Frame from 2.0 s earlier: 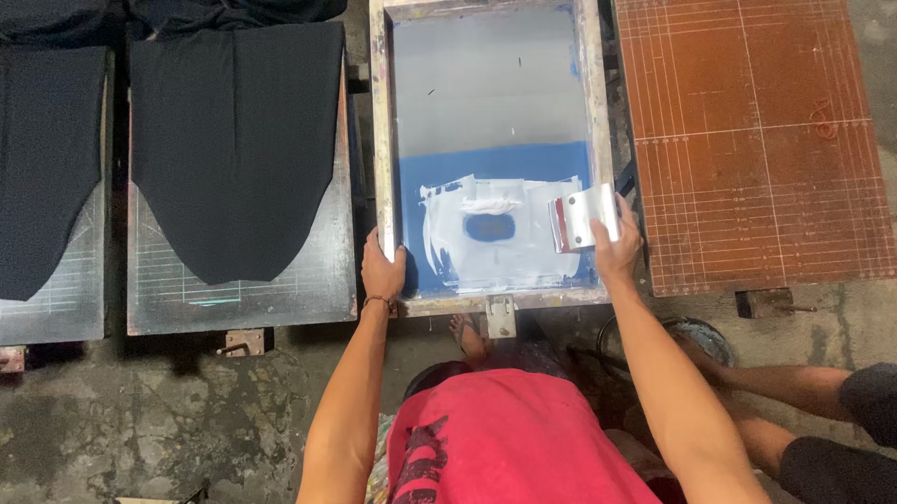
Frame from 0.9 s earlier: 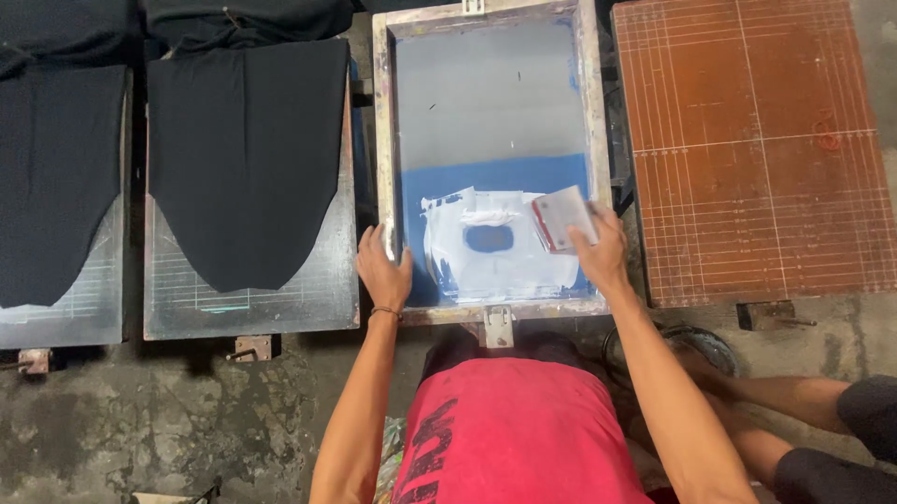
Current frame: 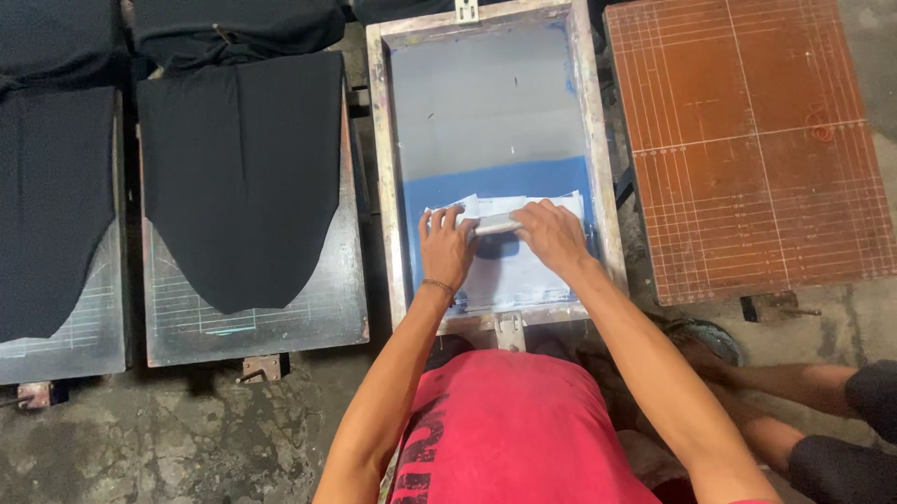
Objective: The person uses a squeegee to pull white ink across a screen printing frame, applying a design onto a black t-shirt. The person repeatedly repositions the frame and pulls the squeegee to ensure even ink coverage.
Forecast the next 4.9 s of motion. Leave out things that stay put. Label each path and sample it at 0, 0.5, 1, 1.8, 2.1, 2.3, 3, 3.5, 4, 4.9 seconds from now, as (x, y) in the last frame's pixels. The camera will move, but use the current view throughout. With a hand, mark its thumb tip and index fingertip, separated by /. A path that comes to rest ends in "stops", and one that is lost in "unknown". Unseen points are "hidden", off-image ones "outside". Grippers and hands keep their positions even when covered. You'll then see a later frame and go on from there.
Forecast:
metal squeegee with red blade: (495, 225) (494, 263) (485, 214) (487, 252) (483, 231) (488, 261) (484, 231) (491, 279) (498, 303) (499, 316)
left hand: (474, 240)/(474, 227) (472, 278)/(473, 265) (464, 226)/(464, 214) (466, 261)/(466, 249) (461, 243)/(462, 233) (466, 273)/(467, 264) (462, 243)/(462, 231) (467, 293)/(469, 284) (475, 316)/(475, 310) (397, 280)/(374, 261)
right hand: (519, 233)/(516, 224) (518, 275)/(516, 265) (509, 220)/(505, 213) (511, 258)/(510, 253) (506, 240)/(502, 230) (510, 272)/(507, 264) (508, 238)/(506, 231) (512, 292)/(509, 283) (523, 320)/(520, 309) (582, 254)/(604, 234)

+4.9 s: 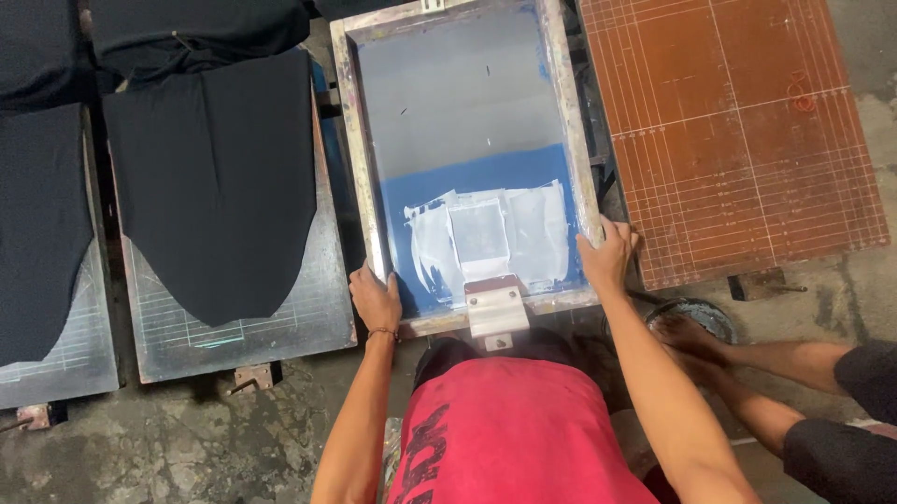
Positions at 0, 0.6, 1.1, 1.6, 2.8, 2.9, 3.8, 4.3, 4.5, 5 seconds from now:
wooden screen printing frame: (465, 160) (468, 161) (461, 151) (447, 139) (419, 157) (418, 154) (379, 170) (382, 164) (388, 152) (397, 144)
metal squeegee with red blade: (496, 307) (495, 308) (491, 306) (480, 297) (455, 309) (455, 307) (432, 330) (435, 319) (434, 308) (433, 296)
left hand: (392, 277)/(367, 259) (388, 276)/(366, 259) (377, 272)/(355, 254) (362, 263)/(339, 246) (339, 277)/(316, 258) (338, 274)/(316, 257) (309, 309)/(280, 295) (313, 297)/(286, 283) (313, 283)/(289, 266) (317, 261)/(293, 242)
right hand: (577, 239)/(599, 217) (579, 237)/(597, 218) (581, 232)/(603, 210) (575, 220)/(595, 195) (550, 230)/(569, 206) (548, 230)/(568, 205) (516, 237)/(529, 210) (523, 225)/(537, 198) (526, 219)/(542, 193) (528, 219)/(548, 196)

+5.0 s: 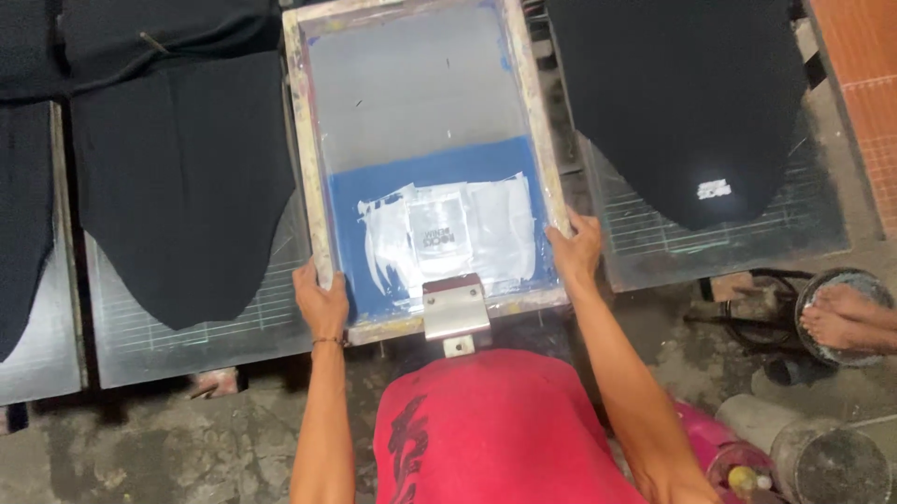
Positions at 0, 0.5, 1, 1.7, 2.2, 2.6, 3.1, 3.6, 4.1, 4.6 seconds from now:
wooden screen printing frame: (425, 160) (441, 154) (440, 151) (447, 155) (448, 165) (448, 166) (409, 181) stops
metal squeegee with red blade: (455, 308) (479, 306) (482, 314) (486, 306) (485, 304) (488, 304) (486, 306) (480, 282) (481, 294) (470, 305)
left hand: (339, 274)/(316, 256) (364, 271)/(343, 254) (365, 279)/(344, 261) (369, 272)/(349, 253) (371, 273)/(349, 254) (374, 274)/(353, 254) (433, 306)/(419, 292) (455, 294)/(454, 277) (457, 309)/(457, 299) (448, 318)/(450, 303)
right hand: (547, 232)/(567, 209) (569, 234)/(589, 210) (574, 240)/(595, 214) (576, 234)/(594, 209) (575, 233)/(593, 208) (576, 232)/(595, 207) (513, 332)/(512, 292) (508, 286)/(505, 273) (507, 303)/(512, 298) (495, 315)/(501, 309)

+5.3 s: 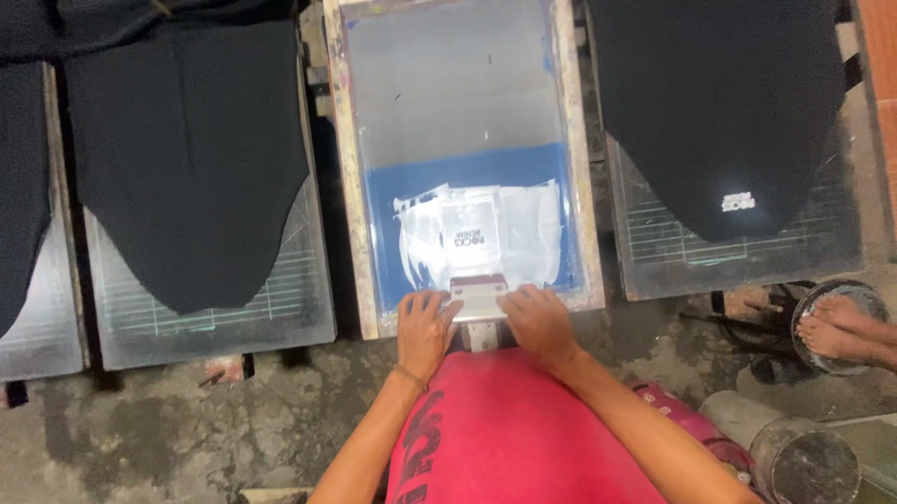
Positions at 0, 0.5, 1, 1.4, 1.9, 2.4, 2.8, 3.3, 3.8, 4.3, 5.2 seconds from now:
metal squeegee with red blade: (479, 298) (472, 230) (480, 278) (478, 225) (476, 267) (473, 269) (471, 216) (476, 276) (481, 296) (482, 304) (484, 308)
left hand: (454, 324)/(459, 307) (448, 248)/(448, 233) (458, 294)/(459, 282) (456, 241)/(457, 226) (455, 277)/(452, 267) (454, 291)/(454, 276) (446, 223)/(448, 219) (456, 298)/(454, 283) (457, 319)/(458, 302) (407, 273)/(396, 254) (375, 258)/(356, 239)
right hand: (506, 315)/(503, 305) (499, 241)/(496, 233) (506, 288)/(509, 282) (506, 237)/(504, 230) (502, 273)/(508, 270) (500, 284)/(502, 278) (496, 226)/(495, 219) (502, 292)/(501, 281) (507, 307)/(507, 297) (529, 271)/(537, 263) (573, 242)/(593, 218)

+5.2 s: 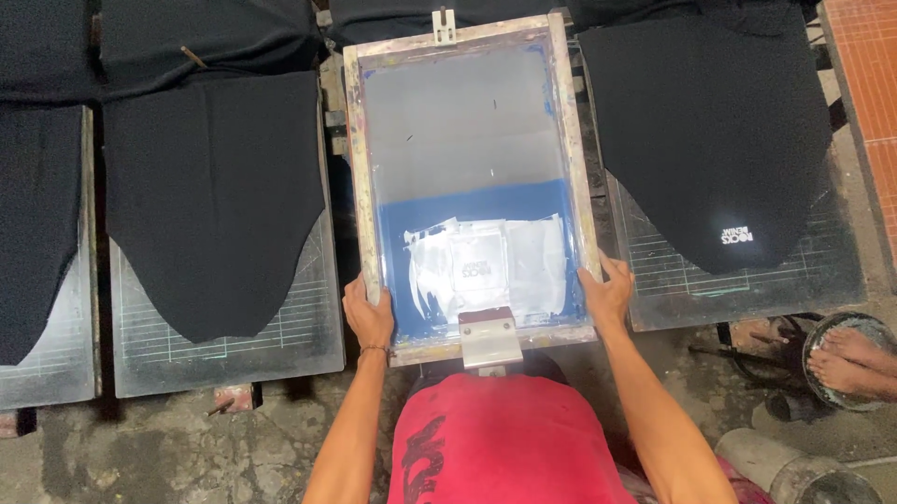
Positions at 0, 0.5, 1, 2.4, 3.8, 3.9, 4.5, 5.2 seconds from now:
wooden screen printing frame: (468, 190) (467, 190) (466, 192) (463, 192) (427, 203) (424, 195) (444, 202) (454, 197)
metal squeegee with red blade: (489, 339) (487, 339) (483, 342) (482, 351) (467, 356) (465, 349) (470, 357) (475, 347)
left hand: (383, 288)/(364, 270) (379, 289)/(362, 270) (377, 291)/(359, 273) (367, 295)/(346, 277) (342, 318)/(317, 300) (340, 315)/(318, 297) (348, 305)/(329, 286) (359, 295)/(337, 276)
right hand: (577, 273)/(596, 250) (577, 275)/(596, 253) (574, 277)/(593, 255) (582, 278)/(603, 253) (563, 268)/(578, 242) (560, 264)/(578, 240) (569, 282)/(586, 257) (572, 277)/(591, 252)

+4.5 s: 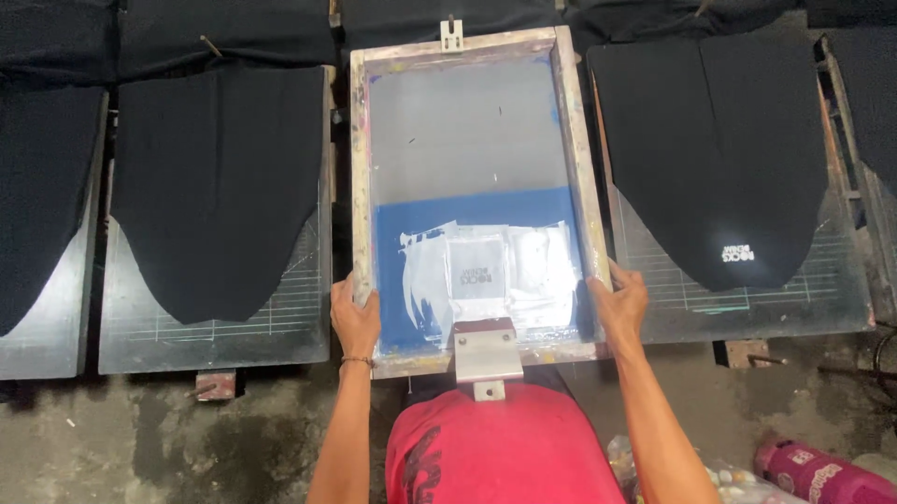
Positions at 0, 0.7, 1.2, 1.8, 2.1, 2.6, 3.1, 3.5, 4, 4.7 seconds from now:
wooden screen printing frame: (471, 199) (480, 194) (481, 194) (494, 191) stops
metal squeegee with red blade: (486, 351) (491, 342) (491, 343) (511, 346) (511, 346) (511, 346) (511, 346) (511, 346) (511, 346) (573, 300)
left hand: (371, 291)/(354, 272) (381, 284)/(361, 263) (380, 284)/(361, 263) (422, 297)/(410, 269) (461, 310)/(460, 287) (543, 306)/(546, 287) (713, 296)/(716, 274) (760, 313)/(758, 293) (729, 304)/(727, 283) (605, 258)/(612, 248)
right hand: (588, 283)/(606, 260) (592, 279)/(612, 255) (592, 281)/(612, 257) (549, 310)/(553, 291) (527, 350)/(522, 326) (584, 329)/(578, 307) (743, 311)/(728, 288) (803, 326)/(780, 307) (771, 314)/(750, 296) (635, 312)/(629, 282)

